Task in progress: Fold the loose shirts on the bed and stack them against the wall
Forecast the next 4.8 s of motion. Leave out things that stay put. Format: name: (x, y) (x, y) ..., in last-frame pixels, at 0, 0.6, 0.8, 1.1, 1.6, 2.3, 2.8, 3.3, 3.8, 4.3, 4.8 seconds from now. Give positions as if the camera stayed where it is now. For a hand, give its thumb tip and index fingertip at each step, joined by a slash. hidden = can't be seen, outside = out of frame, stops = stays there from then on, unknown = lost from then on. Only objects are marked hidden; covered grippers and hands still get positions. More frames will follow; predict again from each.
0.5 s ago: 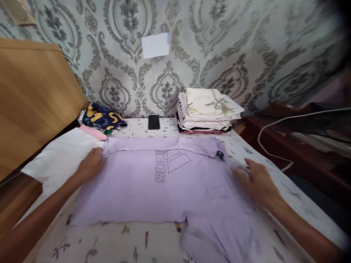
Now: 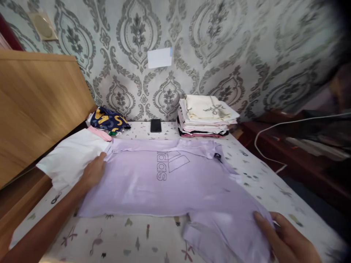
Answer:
lavender Adidas T-shirt: (163, 175) (164, 177) (161, 177) (160, 179) (164, 179) (164, 177) (163, 176) (161, 178) (160, 179) (166, 182) (166, 181)
left hand: (104, 161)/(106, 158) (156, 155)/(154, 154) (181, 146)/(177, 143) (188, 144)/(187, 141) (191, 169)/(191, 172) (117, 149)/(120, 150) (118, 148)/(123, 148) (128, 144)/(126, 141) (195, 146)/(200, 146) (213, 156)/(215, 153) (194, 166)/(193, 164)
right hand: (255, 218)/(257, 223) (223, 166)/(217, 167) (224, 149)/(216, 146) (219, 145)/(218, 141) (223, 143)/(219, 142) (206, 163)/(201, 163) (194, 150)/(194, 155) (180, 151)/(178, 147) (219, 145)/(215, 143) (221, 142)/(218, 142) (212, 160)/(218, 167)

